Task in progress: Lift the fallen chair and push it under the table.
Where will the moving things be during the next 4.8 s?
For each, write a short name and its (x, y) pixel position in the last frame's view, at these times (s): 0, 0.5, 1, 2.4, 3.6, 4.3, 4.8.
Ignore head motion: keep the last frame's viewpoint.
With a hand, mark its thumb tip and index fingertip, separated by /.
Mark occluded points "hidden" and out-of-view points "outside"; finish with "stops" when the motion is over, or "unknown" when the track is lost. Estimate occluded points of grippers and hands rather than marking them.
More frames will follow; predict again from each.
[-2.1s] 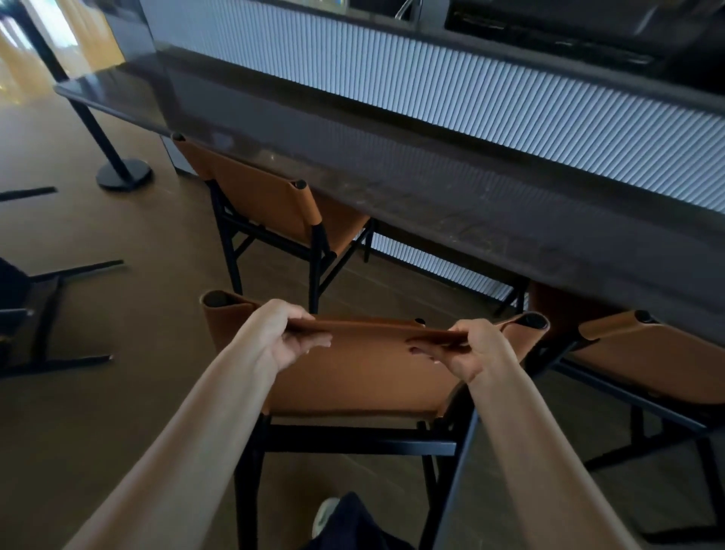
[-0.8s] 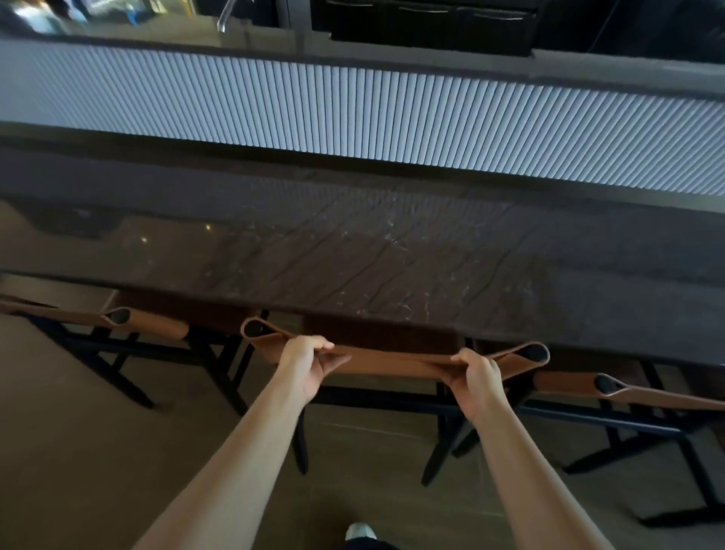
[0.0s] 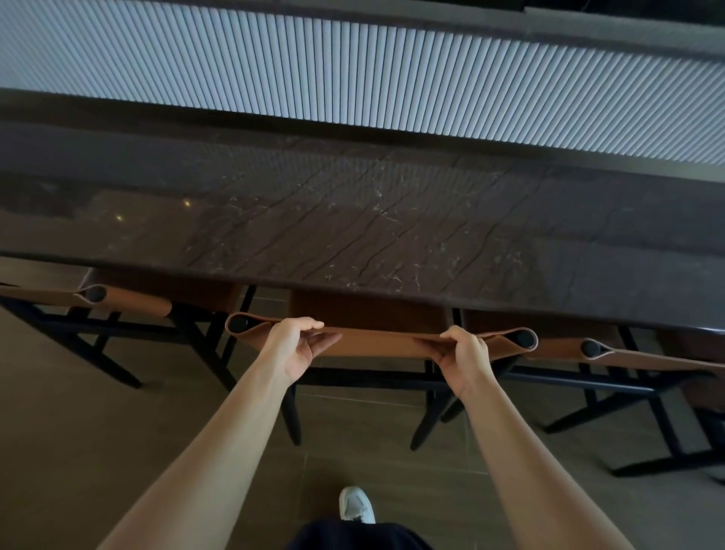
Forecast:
brown leather chair with black frame: (374, 352) (365, 390) (361, 403) outside hidden hidden hidden
left hand: (326, 326)/(316, 313) (319, 377)/(314, 362) (308, 394)/(307, 375) outside unknown
right hand: (437, 335)/(439, 323) (431, 387)/(431, 372) (425, 402)/(425, 389) outside outside unknown

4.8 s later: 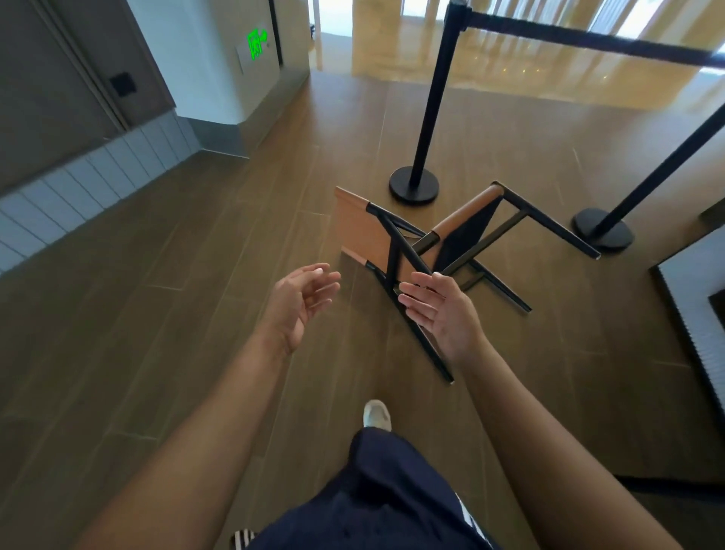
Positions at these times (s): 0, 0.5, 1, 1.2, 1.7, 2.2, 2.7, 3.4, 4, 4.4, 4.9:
brown leather chair with black frame: (419, 249) (419, 249) (419, 249) (419, 249) (419, 249) (419, 249) (419, 249) (422, 243) (430, 221) (451, 198) (493, 194)
left hand: (318, 273)/(330, 267) (331, 187)/(338, 180) (315, 156)/(320, 152) (306, 141)/(313, 138) (319, 135)/(324, 139) (330, 155)/(334, 161) (325, 182)/(330, 193) (327, 194)/(333, 204) (343, 179)/(349, 188) (386, 145)/(388, 151) (465, 113)/(459, 124)
right hand: (430, 277)/(410, 278) (414, 178)/(405, 184) (379, 146)/(373, 147) (362, 137)/(360, 139) (354, 129)/(355, 131) (354, 147)/(355, 149) (335, 177)/(338, 175) (339, 196)/(340, 190) (362, 167)/(362, 165) (399, 138)/(401, 133) (475, 112)/(479, 103)

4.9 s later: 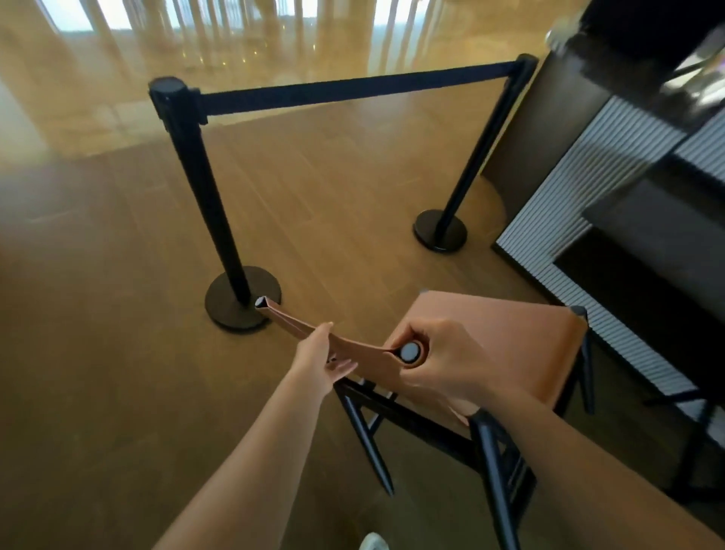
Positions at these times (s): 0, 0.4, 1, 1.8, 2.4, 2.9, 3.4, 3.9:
brown leather chair with black frame: (436, 391) (492, 375) (554, 383) (597, 449) (596, 470) (573, 499) (549, 522) (553, 538)
left hand: (339, 325)/(334, 333) (463, 287)/(449, 281) (596, 306)/(603, 306) (720, 434)/(689, 394) (697, 463)/(663, 432) (640, 503)/(605, 462) (600, 521)/(568, 497) (546, 465)/(506, 473)
right hand: (393, 376)/(390, 353) (599, 374)/(597, 347) outside outside outside outside outside outside

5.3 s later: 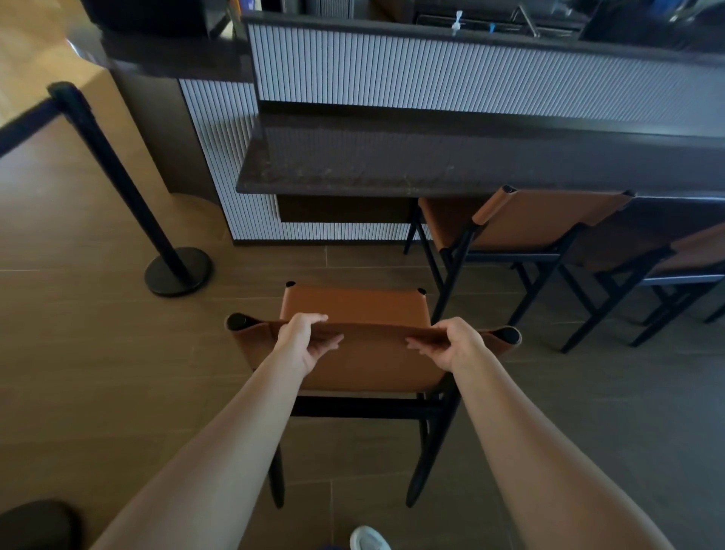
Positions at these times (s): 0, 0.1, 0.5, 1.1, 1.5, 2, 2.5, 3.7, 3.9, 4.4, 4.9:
brown leather chair with black frame: (365, 369) (366, 363) (366, 334) (373, 292) (373, 276) (368, 235) (360, 203) (360, 210) (359, 211) (360, 211) (365, 222)
left hand: (330, 322)/(321, 321) (330, 315)/(323, 315) (332, 274)/(324, 271) (339, 219)/(327, 229) (337, 198)/(324, 213) (336, 163)/(323, 181) (330, 143)/(331, 144) (336, 167)/(331, 163) (334, 171)/(331, 166) (330, 179)/(326, 168) (345, 196)/(343, 188)
right hand: (427, 335)/(424, 337) (426, 328)/(425, 329) (424, 280)/(426, 285) (420, 228)/(428, 237) (419, 208)/(424, 219) (414, 174)/(419, 193) (403, 151)/(404, 159) (397, 175)/(398, 171) (397, 177)/(399, 172) (394, 187)/(396, 182) (404, 201)/(405, 193)

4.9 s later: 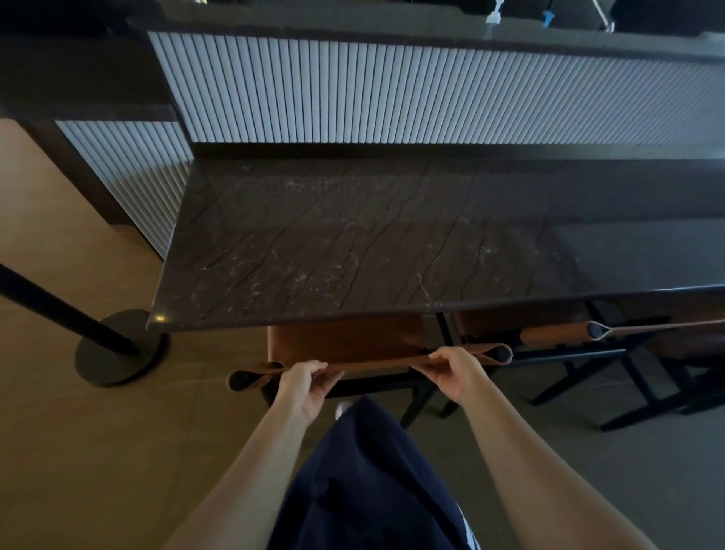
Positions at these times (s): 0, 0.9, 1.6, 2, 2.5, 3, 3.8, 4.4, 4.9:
left hand: (328, 367)/(323, 356) (327, 378)/(319, 365) (334, 369)/(328, 367) (397, 372)/(403, 372) (630, 529)/(646, 527) outside outside outside outside
right hand: (427, 360)/(429, 346) (443, 364)/(444, 352) (465, 358)/(457, 356) (561, 404)/(535, 383) outside outside outside unknown

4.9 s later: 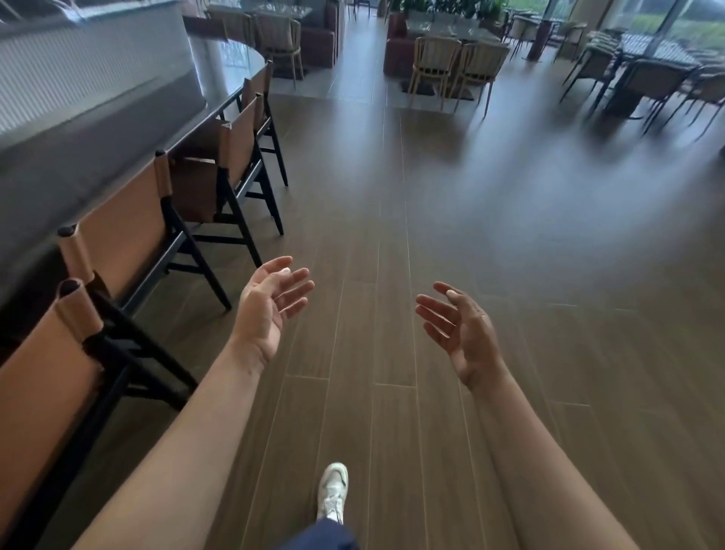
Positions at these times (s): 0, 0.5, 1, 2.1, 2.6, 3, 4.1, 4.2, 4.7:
left hand: (287, 272)/(296, 261) (315, 160)/(322, 153) (356, 115)/(361, 111) (368, 64)/(373, 62) (369, 55)/(373, 53) (369, 45)/(373, 44) (354, 28)/(356, 26) (354, 27)/(355, 25) (353, 21)/(354, 19)
right hand: (446, 293)/(432, 284) (424, 165)/(414, 160) (437, 123)/(429, 121) (417, 71)/(411, 71) (413, 62)/(408, 61) (409, 53)/(404, 53) (385, 34)/(381, 33) (384, 32)/(381, 32) (379, 26)/(376, 25)

